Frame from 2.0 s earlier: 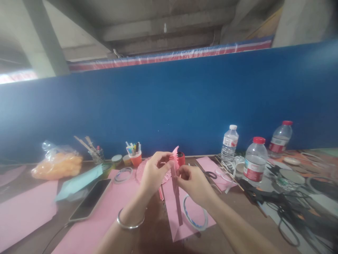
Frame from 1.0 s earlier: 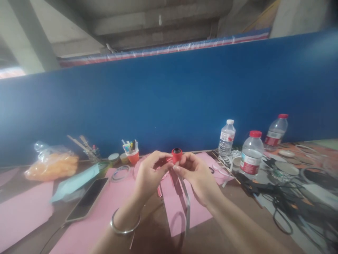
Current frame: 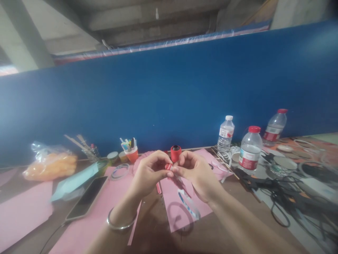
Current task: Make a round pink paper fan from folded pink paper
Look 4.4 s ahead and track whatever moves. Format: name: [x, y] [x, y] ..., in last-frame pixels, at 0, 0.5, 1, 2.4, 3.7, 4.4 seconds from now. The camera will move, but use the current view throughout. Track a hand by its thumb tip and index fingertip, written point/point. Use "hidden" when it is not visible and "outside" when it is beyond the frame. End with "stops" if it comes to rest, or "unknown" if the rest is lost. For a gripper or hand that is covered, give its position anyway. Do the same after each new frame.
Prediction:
pleated pink paper strip: [178, 182] [180, 181] [179, 182] [168, 176] [158, 168] [156, 164]
roll of white double-sided tape: [189, 205] [187, 205] [187, 203] [175, 199] [171, 195] [173, 205]
left hand: [174, 173]/[170, 165] [174, 173]/[170, 165] [174, 174]/[171, 166] [164, 159]/[166, 153] [146, 149]/[144, 142] [143, 147]/[140, 141]
right hand: [173, 167]/[183, 166] [174, 167]/[184, 165] [174, 167]/[183, 166] [172, 162]/[172, 167] [164, 174]/[169, 180] [165, 172]/[167, 182]

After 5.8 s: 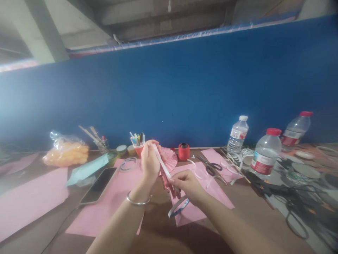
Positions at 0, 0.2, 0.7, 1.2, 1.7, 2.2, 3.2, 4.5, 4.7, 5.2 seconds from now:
pleated pink paper strip: [164, 169] [165, 171] [164, 171] [166, 172] [163, 171] [163, 163] [164, 168] [166, 180] [165, 177] [168, 175]
roll of white double-sided tape: [179, 207] [177, 214] [182, 218] [184, 220] [187, 225] [184, 214] [184, 216] [192, 237] [191, 234] [194, 226]
left hand: [152, 143]/[158, 144] [152, 143]/[160, 144] [155, 144]/[161, 146] [158, 145]/[163, 147] [154, 142]/[159, 146] [149, 141]/[152, 144] [149, 144]/[154, 147] [168, 152]/[172, 159] [156, 149]/[166, 156] [168, 156]/[167, 149]
right hand: [168, 179]/[170, 189] [173, 178]/[171, 187] [181, 175]/[178, 186] [181, 178]/[179, 189] [176, 176]/[175, 188] [171, 172]/[174, 185] [174, 175]/[174, 188] [178, 189]/[178, 207] [180, 196]/[181, 215] [185, 179]/[185, 195]

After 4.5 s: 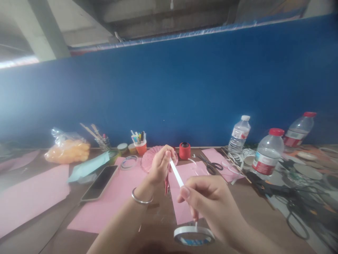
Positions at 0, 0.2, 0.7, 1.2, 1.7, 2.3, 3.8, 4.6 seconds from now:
pleated pink paper strip: [167, 179] [166, 176] [170, 173] [170, 170] [169, 172] [168, 171] [166, 164] [163, 170]
roll of white double-sided tape: [194, 236] [193, 232] [196, 225] [194, 233] [191, 235] [191, 236] [192, 230] [192, 233]
left hand: [170, 150]/[173, 158] [158, 147]/[168, 154] [169, 154]/[168, 148] [169, 149]/[167, 142] [169, 150]/[167, 145] [162, 144]/[163, 145] [157, 144]/[155, 142] [153, 142]/[151, 143]
right hand: [180, 187]/[180, 205] [182, 195]/[183, 213] [187, 178]/[186, 194] [182, 171]/[183, 190] [180, 174]/[182, 194] [177, 179]/[180, 199] [176, 173]/[176, 188] [170, 178]/[168, 192]

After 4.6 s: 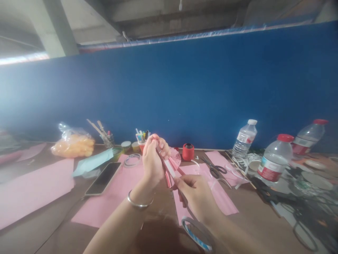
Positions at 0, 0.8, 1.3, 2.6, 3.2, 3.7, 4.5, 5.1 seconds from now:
pleated pink paper strip: [170, 169] [163, 166] [163, 166] [161, 166] [162, 166] [160, 162] [161, 152] [165, 192]
roll of white double-sided tape: [198, 234] [184, 222] [183, 226] [187, 227] [187, 224] [187, 221] [185, 209] [193, 194]
left hand: [161, 141]/[159, 141] [152, 138]/[149, 137] [152, 137]/[149, 137] [150, 138]/[148, 137] [148, 137]/[146, 136] [144, 136]/[141, 134] [147, 138]/[146, 134] [185, 173]/[190, 171]
right hand: [175, 177]/[173, 191] [170, 179]/[177, 184] [171, 179]/[170, 185] [169, 181]/[170, 190] [170, 184]/[172, 191] [172, 180]/[171, 189] [182, 173]/[181, 178] [195, 170]/[188, 172]

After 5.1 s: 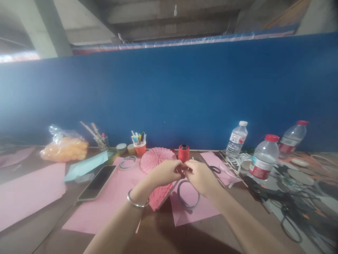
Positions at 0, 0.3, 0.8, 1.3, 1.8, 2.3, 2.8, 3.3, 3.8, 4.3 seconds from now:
pleated pink paper strip: [161, 194] [159, 193] [157, 189] [157, 188] [162, 178] [163, 173] [164, 174] stops
roll of white double-sided tape: [188, 194] [189, 193] [185, 190] [186, 192] [186, 193] [174, 173] [177, 175] [180, 182] [181, 184] [178, 183]
black-handled scissors: [212, 169] [212, 169] [212, 169] [207, 169] [206, 153] [201, 168] [199, 168] [192, 169] [190, 168] [188, 167]
left hand: [181, 174]/[185, 172] [179, 172]/[181, 172] [172, 169]/[173, 169] [177, 165]/[176, 165] [179, 163]/[175, 159] [175, 156]/[171, 153] [176, 158]/[171, 153] [178, 161]/[169, 152] stops
right hand: [190, 171]/[183, 173] [192, 169]/[181, 164] [203, 151]/[201, 148] [214, 170]/[213, 171] [204, 161]/[208, 164] [203, 172]/[211, 186] [201, 171]/[207, 185] [193, 170]/[198, 184] [189, 169]/[193, 183] [190, 168]/[192, 182]

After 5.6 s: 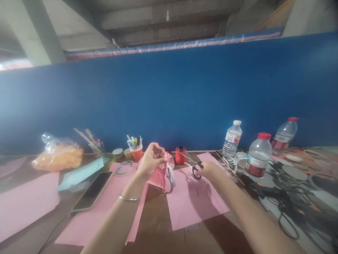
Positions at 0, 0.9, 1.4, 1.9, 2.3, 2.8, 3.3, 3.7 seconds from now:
pleated pink paper strip: [158, 176] [162, 189] [183, 166] [185, 157] [172, 161] [180, 158] [184, 159] [183, 160]
roll of white double-sided tape: [171, 175] [169, 183] [168, 188] [171, 182] stops
black-handled scissors: [194, 165] [199, 172] stops
left hand: [168, 160]/[158, 150] [169, 155]/[161, 148] [179, 166]/[175, 154] [179, 162]/[179, 156] [167, 152]/[167, 148] [181, 160]/[182, 155] stops
right hand: [197, 171]/[200, 172] [164, 190]/[167, 183] [192, 153]/[196, 157] [191, 153]/[192, 158] [176, 167]/[176, 191] [188, 164]/[183, 162] stops

